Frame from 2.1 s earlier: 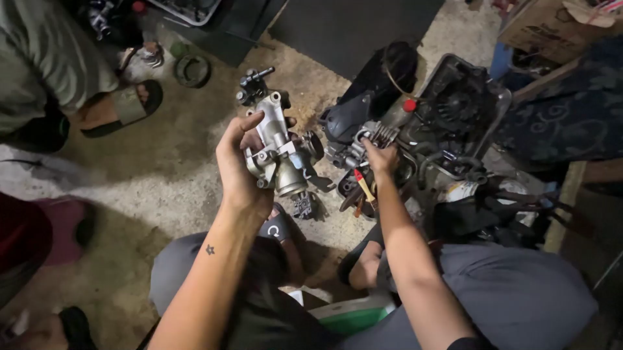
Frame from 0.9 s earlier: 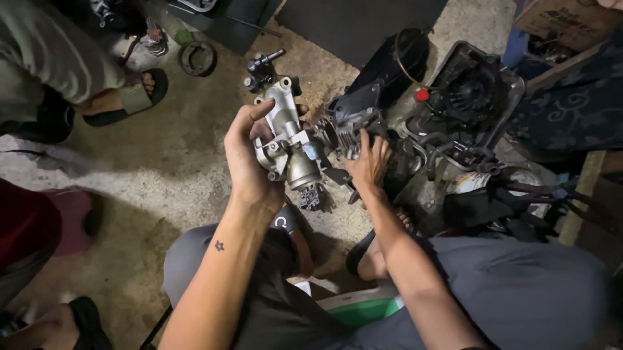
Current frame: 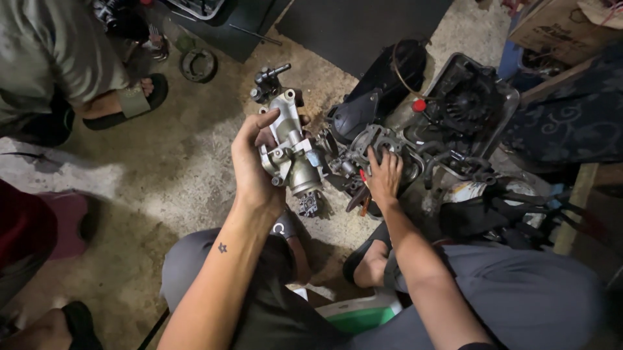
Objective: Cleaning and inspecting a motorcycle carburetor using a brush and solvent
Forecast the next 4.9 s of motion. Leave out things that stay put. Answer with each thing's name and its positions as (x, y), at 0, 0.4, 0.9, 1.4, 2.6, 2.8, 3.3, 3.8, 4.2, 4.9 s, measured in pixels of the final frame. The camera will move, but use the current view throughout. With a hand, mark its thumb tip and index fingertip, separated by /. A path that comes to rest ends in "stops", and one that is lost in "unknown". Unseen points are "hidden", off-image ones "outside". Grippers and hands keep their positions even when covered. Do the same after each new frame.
silver carburetor body: (293, 148) (292, 146) (281, 142) (298, 144) (309, 147) (308, 146) (311, 148) (311, 148) (309, 151) (309, 145)
left hand: (273, 112)/(294, 124) (272, 108)/(297, 115) (256, 104)/(273, 113) (273, 103)/(307, 110) (297, 106)/(319, 113) (295, 107)/(317, 114) (299, 113)/(318, 117) (294, 116)/(316, 122) (293, 116)/(315, 122) (294, 110)/(312, 117)
right hand: (367, 168)/(370, 148) (363, 175)/(374, 150) (305, 171)/(315, 160) (312, 175)/(316, 165) (395, 190)/(394, 188) (403, 173)/(408, 171) (395, 154)/(396, 154) (398, 156)/(397, 156) (397, 151)/(396, 149) (395, 146)/(394, 146)

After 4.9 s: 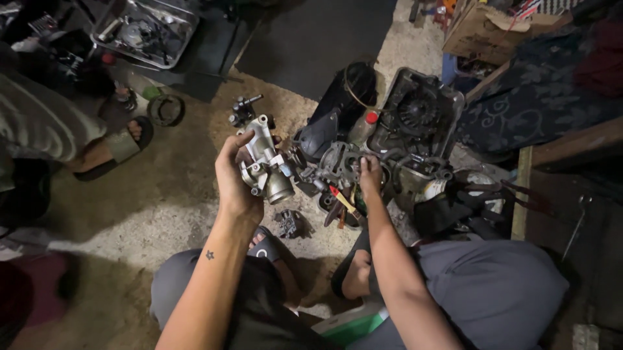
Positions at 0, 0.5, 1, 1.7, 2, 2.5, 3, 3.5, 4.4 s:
silver carburetor body: (268, 163) (269, 162) (268, 162) (267, 161) (267, 161) (266, 152) (248, 152) (242, 153) (249, 157)
paintbrush with red-tipped wooden handle: (345, 201) (345, 201) (345, 201) (345, 201) (345, 201) (345, 201) (343, 194) (351, 199) (370, 207)
left hand: (247, 133)/(267, 138) (248, 133)/(268, 137) (247, 130)/(269, 132) (247, 130)/(268, 133) (248, 130)/(270, 134) (245, 118)/(269, 125) (225, 120)/(250, 125) (217, 118)/(243, 128) (218, 119)/(254, 126)
right hand: (364, 156)/(363, 155) (370, 157)/(367, 159) (366, 158)/(364, 159) (357, 164)/(364, 163) (355, 163)/(363, 163) (339, 196)/(341, 196) (330, 201)/(332, 195) (341, 214)/(342, 212) (335, 204)/(338, 200)

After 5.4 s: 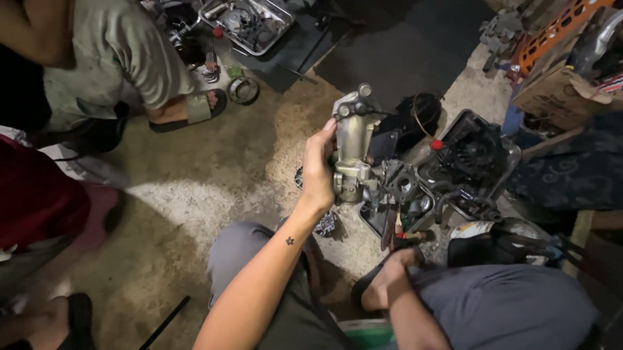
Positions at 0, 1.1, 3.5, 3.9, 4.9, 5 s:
silver carburetor body: (353, 156) (346, 145) (339, 142) (335, 134) (375, 153) (377, 152)
clear plastic bottle with red cap: (424, 154) (424, 154) (424, 154) (426, 138) (531, 53) (539, 42)
left hand: (322, 134)/(339, 123) (328, 110)/(351, 123) (331, 99)/(339, 116) (315, 106)/(327, 123) (355, 108)/(364, 116) (362, 110)/(375, 125)
right hand: (407, 250)/(411, 252) (390, 213)/(390, 210) unknown

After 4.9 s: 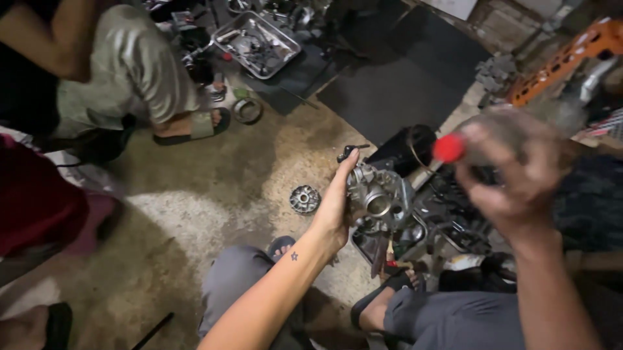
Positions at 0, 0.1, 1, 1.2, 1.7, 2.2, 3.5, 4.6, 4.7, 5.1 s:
silver carburetor body: (374, 195) (376, 195) (384, 212) (382, 212) (379, 199) (367, 184) (358, 182) (357, 175) (355, 174) (352, 174)
clear plastic bottle with red cap: (521, 131) (539, 119) (571, 99) (553, 91) (486, 141) (443, 174) (431, 179) stops
paintbrush with red-tipped wooden handle: (402, 264) (402, 264) (402, 264) (402, 264) (402, 264) (402, 264) (427, 239) (449, 195) (441, 198) (454, 195)
left hand: (356, 152)/(364, 157) (363, 154)/(375, 167) (380, 174)/(388, 180) (381, 173)/(389, 184) (374, 168)/(380, 181) (358, 145)/(375, 165) (347, 138)/(366, 152) (356, 144)/(361, 157) (351, 145)/(358, 158) (338, 144)/(346, 158)
right hand: (463, 146)/(478, 125) (452, 160)/(453, 144) (426, 190)/(410, 179) (425, 189)/(408, 177) (442, 158)/(467, 128) (423, 174)/(442, 167) (417, 236)/(425, 232) (414, 193)/(425, 189) (406, 196)/(415, 194) (413, 194)/(423, 193)

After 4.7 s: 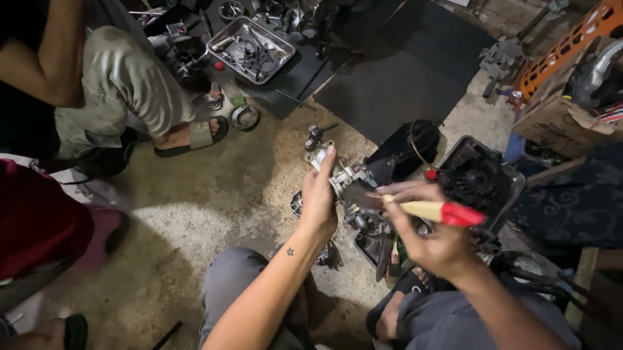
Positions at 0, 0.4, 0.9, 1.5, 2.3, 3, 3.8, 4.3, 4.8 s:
paintbrush with red-tipped wooden handle: (413, 207) hidden hidden (428, 189) (406, 206) (391, 209) (384, 247) (375, 252) (379, 241)
left hand: (335, 151)/(345, 162) (323, 150)/(334, 163) (332, 149)/(344, 164) (318, 153)/(326, 167) (317, 150)/(335, 160) (311, 150)/(326, 161) (321, 148)/(338, 162) (317, 150)/(327, 162) (317, 150)/(326, 159)
right hand: (387, 202)/(396, 200) (394, 201)/(404, 200) (391, 195)/(399, 193) (397, 203)/(403, 195) (391, 197)/(395, 196) (383, 204)/(391, 204) (372, 227)/(373, 226) (376, 226)/(381, 222) (374, 230)/(377, 221)

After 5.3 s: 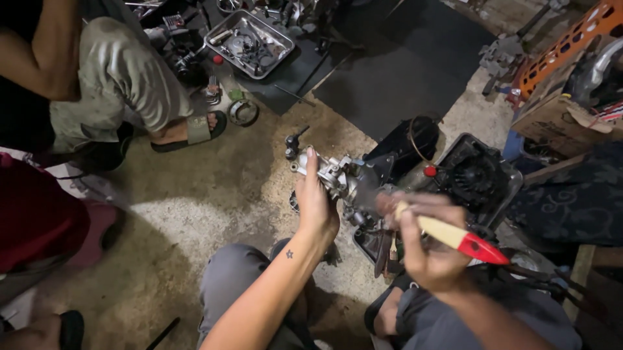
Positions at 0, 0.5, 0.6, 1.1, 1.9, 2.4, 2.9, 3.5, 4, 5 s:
paintbrush with red-tipped wooden handle: (430, 226) (412, 230) (399, 245) (386, 236) (433, 227) (410, 220) (407, 223) (444, 219) (435, 212) (429, 237)
left hand: (313, 150)/(323, 153) (322, 152)/(329, 160) (324, 152)/(330, 158) (328, 152)/(332, 159) (327, 154)/(335, 164) (319, 147)/(332, 160) (323, 148)/(339, 161) (321, 146)/(334, 155) (314, 147)/(330, 162) (309, 152)/(320, 166)
right hand: (402, 216)/(411, 209) (388, 221)/(395, 212) (375, 234)/(382, 228) (366, 223)/(366, 224) (401, 208)/(405, 210) (391, 215)/(394, 216) (388, 212)/(392, 215) (426, 209)/(437, 206) (420, 206)/(422, 205) (400, 227)/(410, 221)

